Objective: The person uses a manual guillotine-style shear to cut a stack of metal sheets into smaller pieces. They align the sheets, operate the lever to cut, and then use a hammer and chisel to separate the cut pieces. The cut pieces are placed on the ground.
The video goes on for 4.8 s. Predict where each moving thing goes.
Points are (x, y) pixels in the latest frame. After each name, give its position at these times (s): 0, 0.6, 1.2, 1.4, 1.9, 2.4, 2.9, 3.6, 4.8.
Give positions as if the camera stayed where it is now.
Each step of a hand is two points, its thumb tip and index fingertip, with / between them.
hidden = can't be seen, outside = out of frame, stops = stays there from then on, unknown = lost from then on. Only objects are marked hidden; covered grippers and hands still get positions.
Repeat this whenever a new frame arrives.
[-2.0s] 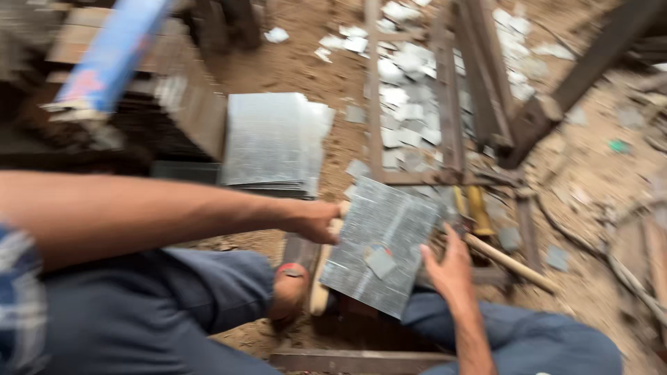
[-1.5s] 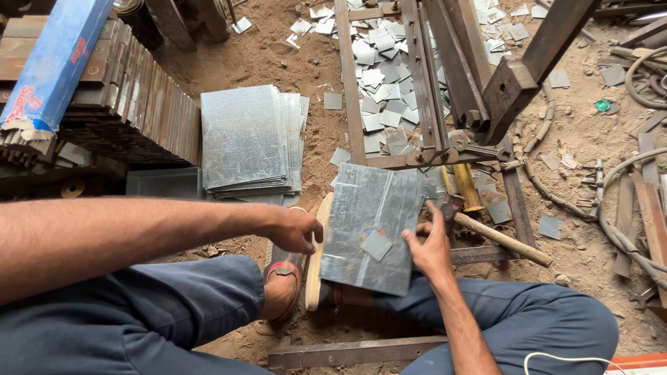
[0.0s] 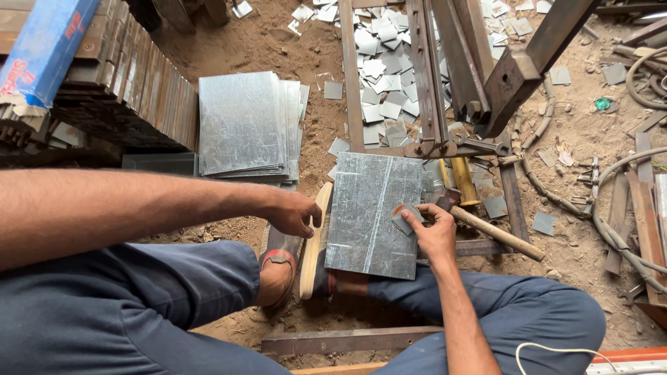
scribed galvanized metal sheet: (374, 216) (374, 216) (377, 230) (377, 242) (336, 280) (336, 251) (342, 151) (362, 180) (363, 174)
small square metal template: (407, 220) (419, 213) (420, 223) (417, 229) (384, 244) (443, 218) (495, 212) (449, 208) (343, 225)
small orange cutting disc: (402, 214) (415, 207) (414, 217) (409, 223) hidden hidden hidden hidden (391, 204)
left hand: (311, 237)/(315, 226) (311, 235)/(316, 224) (310, 235)/(316, 222) (317, 228)/(330, 206) (358, 241)/(372, 229) (344, 208)/(347, 211) (309, 119)/(309, 113) (329, 213)/(325, 206) (336, 231)/(332, 231)
right hand: (404, 213)/(410, 210) (416, 208)/(426, 200) (415, 216)/(418, 205) (412, 223)/(413, 214) (369, 249)/(367, 244) (441, 220)/(439, 212) (505, 207)/(502, 201) (454, 199)/(455, 192) (394, 192)/(395, 190)

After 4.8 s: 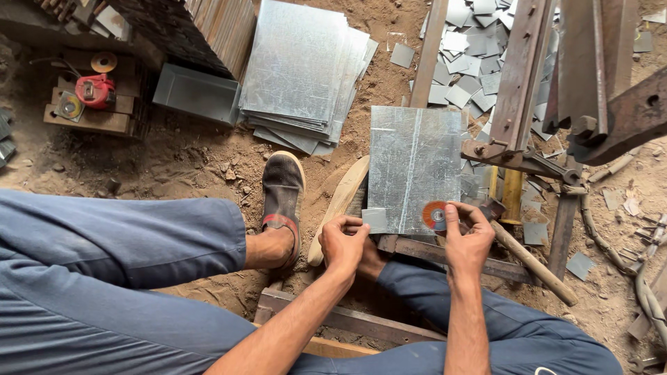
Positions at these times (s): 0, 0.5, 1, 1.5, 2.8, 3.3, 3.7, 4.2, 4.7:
small orange cutting disc: (437, 216) (434, 215) (435, 215) (435, 217) (400, 235) (399, 232) (401, 235) (406, 218) (406, 215)
left hand: (367, 226)/(362, 224) (361, 220)/(360, 212) (370, 225)/(363, 220) (371, 224)/(366, 217) (383, 222)/(370, 222) (387, 219)/(374, 220) (390, 218)/(376, 214) (392, 219)/(381, 218) (392, 222)/(379, 221)
right hand: (448, 205)/(449, 202) (446, 206)/(446, 205) (447, 206)/(447, 204) (448, 208)/(447, 205) (397, 228)/(404, 236) (396, 222)/(403, 230) (399, 218)/(404, 225) (401, 211)/(406, 217) (401, 213)/(407, 221)

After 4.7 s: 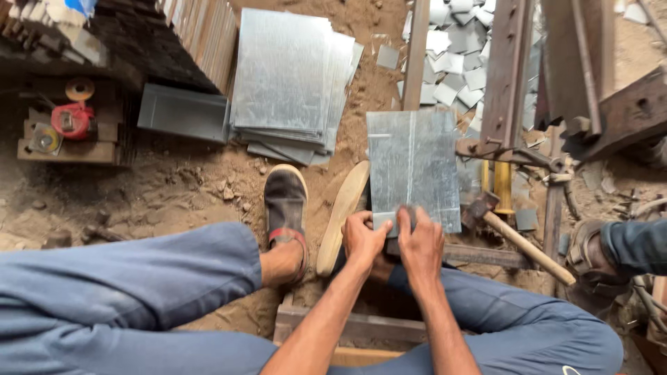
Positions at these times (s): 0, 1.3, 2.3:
scribed galvanized metal sheet: (414, 172) (398, 165) (417, 205)
small square metal template: (385, 223) hidden (359, 201)
small orange cutting disc: (406, 218) (511, 259) (538, 261)
left hand: (391, 225)/(377, 225) (359, 191)/(348, 177) (359, 198)/(360, 187)
right hand: (402, 217)/(407, 224) (516, 252)/(504, 250) (548, 253)/(530, 254)

